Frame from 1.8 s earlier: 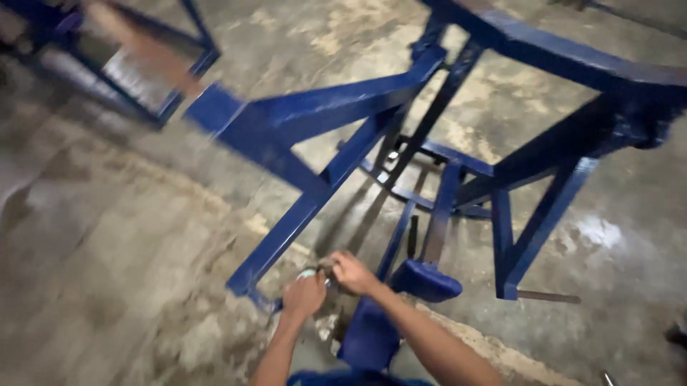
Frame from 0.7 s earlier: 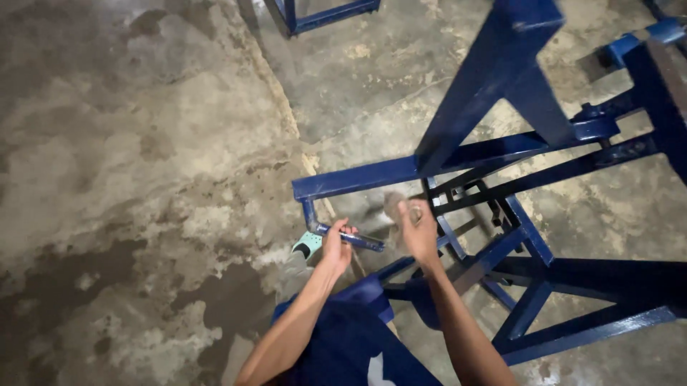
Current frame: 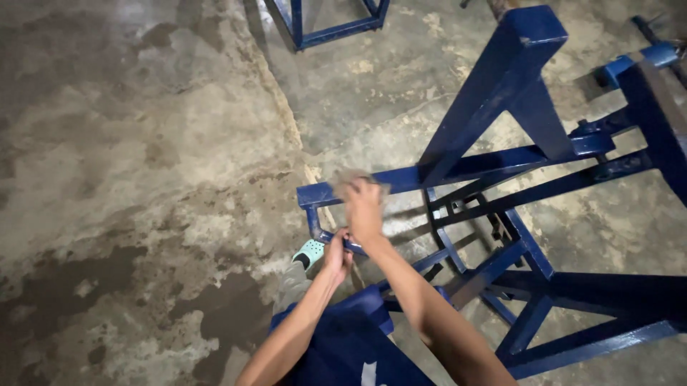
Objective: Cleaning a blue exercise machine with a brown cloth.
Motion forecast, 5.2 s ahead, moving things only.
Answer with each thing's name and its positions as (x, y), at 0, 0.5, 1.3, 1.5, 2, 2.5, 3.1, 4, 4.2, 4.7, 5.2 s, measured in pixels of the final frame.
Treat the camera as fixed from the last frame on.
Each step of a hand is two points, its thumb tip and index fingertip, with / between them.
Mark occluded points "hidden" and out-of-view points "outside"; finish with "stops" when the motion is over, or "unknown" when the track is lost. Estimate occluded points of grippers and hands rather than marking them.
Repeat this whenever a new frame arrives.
brown cloth: (354, 182) (401, 173) (386, 176) (346, 189) (377, 176) (315, 209) (322, 224) (324, 228) (352, 243) (383, 232) (405, 220)
left hand: (345, 229)/(344, 236) (352, 229)/(349, 237) (352, 231)/(350, 240) (355, 235)/(355, 239) (353, 228)/(350, 236) (347, 227)/(353, 219) (359, 236)/(358, 231) (306, 205)/(323, 209) (314, 207)/(329, 218) (338, 217)/(332, 220) (327, 208)/(333, 217)
right hand: (350, 201)/(345, 186) (397, 185)/(385, 169) (384, 188)/(371, 177) (338, 205)/(323, 198) (390, 190)/(376, 179) (321, 233)/(304, 224) (316, 222)/(330, 209) (319, 241)/(323, 214) (349, 252)/(358, 232) (386, 233)/(383, 227) (429, 203)/(414, 202)

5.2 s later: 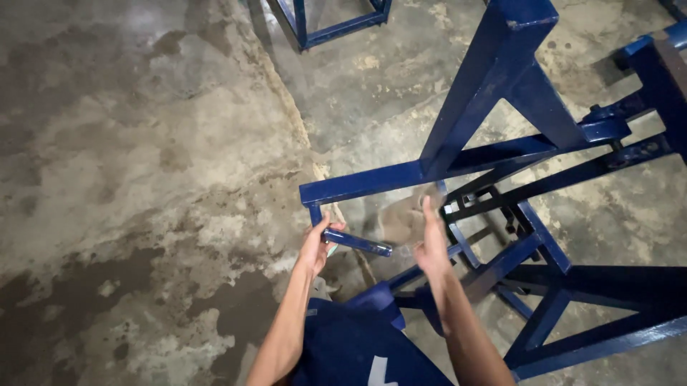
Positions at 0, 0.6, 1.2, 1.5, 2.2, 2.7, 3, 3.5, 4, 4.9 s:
brown cloth: (406, 219) (351, 188) (378, 184) (354, 190) (390, 180) (409, 189) (432, 197) (440, 184) (450, 149) (456, 122)
blue machine lever arm with handle and weight peg: (436, 164) (435, 169) (439, 174) (442, 174) (430, 175) (428, 173) (438, 177) (430, 181) (421, 190) (422, 191)
left hand: (327, 214)/(334, 222) (336, 226)/(336, 225) (339, 232)/(336, 230) (341, 232)/(335, 230) (332, 230)/(333, 231) (329, 231)/(331, 231) (334, 230)/(336, 231) (330, 237)/(333, 237) stops
right hand: (428, 199)/(413, 199) (338, 211)/(334, 185) (382, 209)/(378, 191) (354, 213)/(340, 194) (389, 201)/(384, 181) (405, 202)/(410, 188) (437, 205)/(436, 199) (433, 184)/(449, 179) (428, 155)/(441, 144) (418, 130)/(419, 118)

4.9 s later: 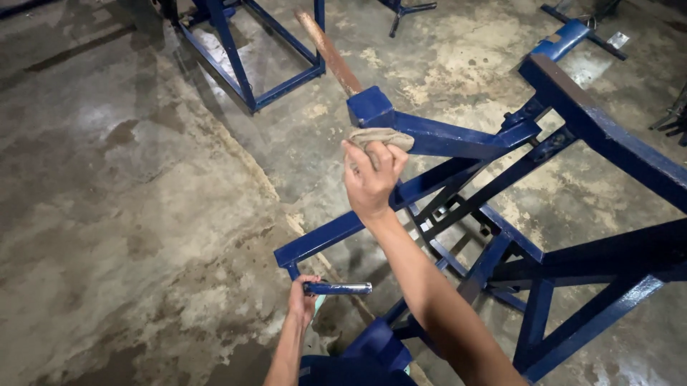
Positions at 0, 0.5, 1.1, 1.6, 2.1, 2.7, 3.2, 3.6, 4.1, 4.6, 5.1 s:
brown cloth: (380, 143) (382, 200) (358, 236) (355, 230) (357, 261) (372, 277) (382, 264) (366, 283) (400, 296) (445, 325) (485, 309)
blue machine lever arm with handle and weight peg: (384, 204) (381, 198) (372, 213) (365, 218) (386, 226) (387, 237) (384, 228) (374, 215) (380, 207) (474, 124) (474, 124)
left hand: (308, 276)/(312, 276) (307, 279)/(309, 279) (304, 286)/(307, 288) (301, 292)/(305, 292) (338, 259)/(333, 248) (317, 274)/(320, 276) (316, 271)/(327, 273) (313, 263)/(335, 270) (316, 256)/(336, 268) (418, 306)/(418, 305) (479, 295)/(484, 285)
right hand: (351, 157)/(346, 147) (367, 217)/(363, 204) (378, 222)/(362, 225) (367, 205)/(347, 206) (368, 241)/(361, 253) (376, 256)/(364, 259) (395, 251)/(389, 253) (378, 267)/(374, 269) (415, 295)/(407, 286) (480, 328)/(466, 312) (504, 321)/(502, 301)

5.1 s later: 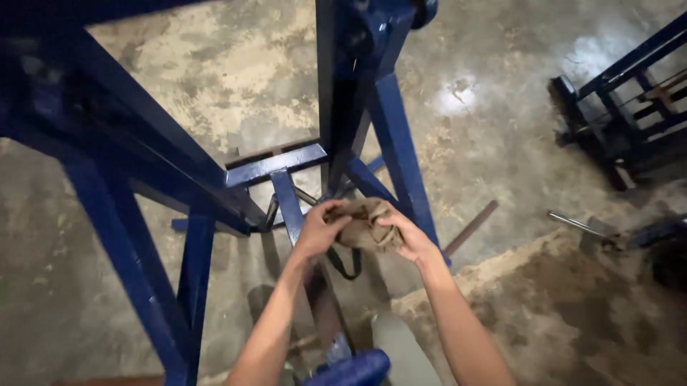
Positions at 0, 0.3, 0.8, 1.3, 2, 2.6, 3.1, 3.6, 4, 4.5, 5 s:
brown cloth: (363, 224) (354, 200) (366, 207) (368, 177) (364, 151) (347, 102) (341, 147) (327, 80) (333, 108) (339, 104) (374, 204)
left hand: (348, 218)/(345, 206) (343, 192)/(342, 184) (350, 198)/(348, 188) (350, 158)/(352, 147) (352, 137)/(351, 133) (334, 112)/(339, 83) (323, 112)/(328, 74) (300, 128)/(304, 87) (298, 122)/(305, 84) (306, 133)/(314, 95) (369, 167)/(373, 149)
right hand: (381, 221)/(369, 202) (363, 210)/(366, 185) (373, 213)/(375, 192) (375, 193)/(386, 169) (346, 171)/(362, 151) (334, 124)/(348, 95) (341, 167)/(352, 131) (319, 113)/(325, 67) (326, 133)/(334, 92) (332, 133)/(327, 101) (361, 226)/(383, 197)

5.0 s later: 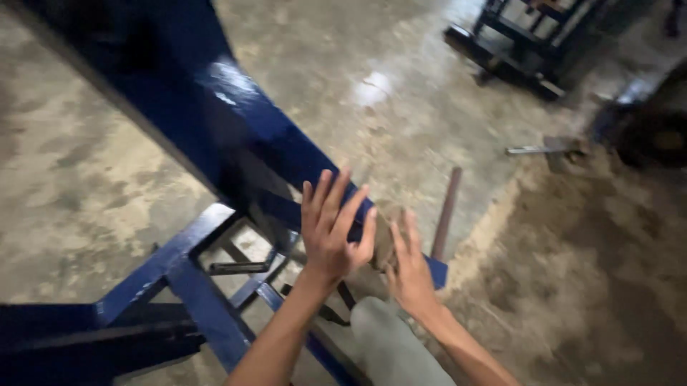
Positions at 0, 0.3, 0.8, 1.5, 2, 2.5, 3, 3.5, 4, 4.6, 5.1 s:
brown cloth: (388, 236) (392, 221) (414, 230) (379, 219) (310, 223) (280, 220) (286, 220) (267, 230) (269, 239) (250, 178) (191, 226)
left hand: (369, 207)/(364, 186) (394, 208)/(395, 192) (406, 228)/(418, 196) (270, 190)/(277, 183) (296, 246)/(296, 255) (281, 240)/(279, 251) (281, 246)/(282, 249) (264, 255)/(266, 248) (251, 246)/(250, 240) (229, 215)/(226, 227) (179, 228)/(156, 226)
right hand: (390, 267)/(393, 223) (399, 251)/(394, 213) (426, 246)/(409, 219) (397, 247)/(372, 226) (313, 233)/(296, 205) (298, 241)/(275, 209) (298, 229)/(275, 204) (290, 241)/(259, 222) (283, 247)/(257, 223) (260, 171)/(272, 197) (214, 215)/(206, 206)

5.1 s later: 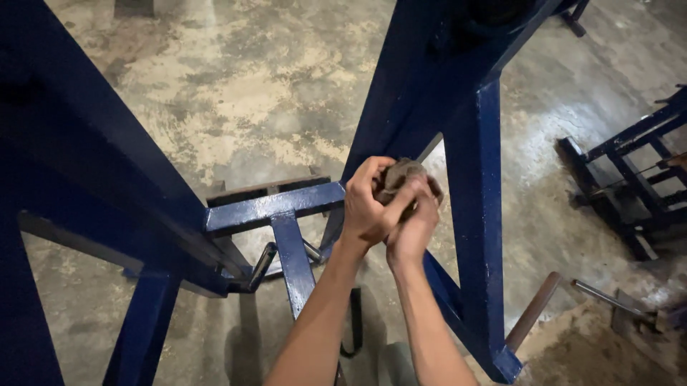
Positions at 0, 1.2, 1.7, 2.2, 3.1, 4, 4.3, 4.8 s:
brown cloth: (404, 182) (430, 138) (424, 145) (430, 204) (459, 151) (460, 130) (477, 107) (439, 166)
left hand: (416, 183)/(394, 165) (441, 151)/(434, 120) (433, 149)/(423, 127) (441, 209)/(431, 189) (450, 161)/(469, 135) (461, 146)/(490, 117) (471, 116)/(490, 89) (431, 176)/(448, 146)
right hand: (418, 187)/(411, 173) (375, 220)/(392, 187) (391, 216)/(394, 197) (410, 234)/(430, 203) (398, 221)/(420, 202) (386, 224)/(405, 209) (379, 217)/(403, 201) (388, 221)/(415, 206)

